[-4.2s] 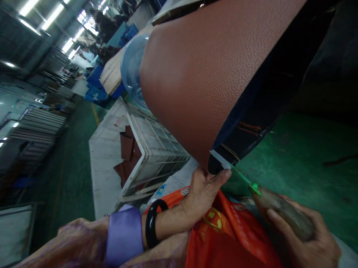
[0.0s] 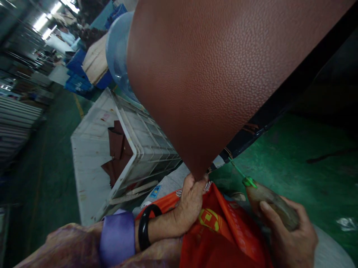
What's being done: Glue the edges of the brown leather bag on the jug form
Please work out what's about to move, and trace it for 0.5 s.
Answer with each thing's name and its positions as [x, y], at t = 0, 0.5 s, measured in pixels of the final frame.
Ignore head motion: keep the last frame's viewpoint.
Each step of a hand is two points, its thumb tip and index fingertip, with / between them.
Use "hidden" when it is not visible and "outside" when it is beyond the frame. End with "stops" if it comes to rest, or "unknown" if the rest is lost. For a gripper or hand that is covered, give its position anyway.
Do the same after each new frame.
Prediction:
glue bottle with green nozzle: [270, 204] [261, 215]
right hand: [262, 201]/[273, 202] [253, 213]/[260, 211]

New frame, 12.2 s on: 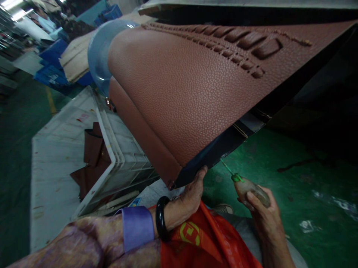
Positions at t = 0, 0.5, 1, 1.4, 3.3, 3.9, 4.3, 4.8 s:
brown leather bag: [201, 97] [198, 93] [199, 92] [197, 93] [203, 93] [207, 100] [206, 97] [210, 96]
glue bottle with green nozzle: [250, 192] [244, 195] [245, 195] [239, 200] [248, 216] [250, 219] [258, 204] [256, 189]
left hand: [204, 169]/[205, 166] [206, 166]/[205, 163] [210, 171]/[211, 163] [214, 179]/[213, 182] unknown
right hand: [248, 191]/[254, 188] [241, 195]/[248, 191] [241, 195]/[249, 191] [235, 200]/[242, 195] [246, 215]/[253, 213] [249, 218]/[255, 213] [256, 202]/[264, 200] [251, 188]/[259, 186]

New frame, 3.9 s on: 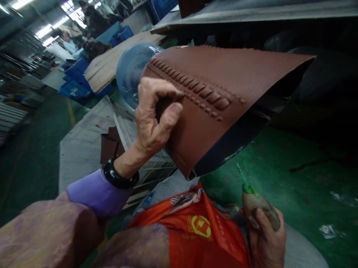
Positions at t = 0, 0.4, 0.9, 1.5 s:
brown leather bag: [213, 100] [211, 98] [214, 98] [220, 98]
glue bottle with green nozzle: [258, 209] [266, 196] [264, 182] [262, 183]
left hand: [179, 105]/[182, 95] [178, 163]/[175, 161] [218, 166]/[222, 163] [209, 168]/[218, 167]
right hand: [257, 207]/[264, 205] [263, 192]/[273, 193] [259, 181]/[268, 180] [257, 182]/[265, 181]

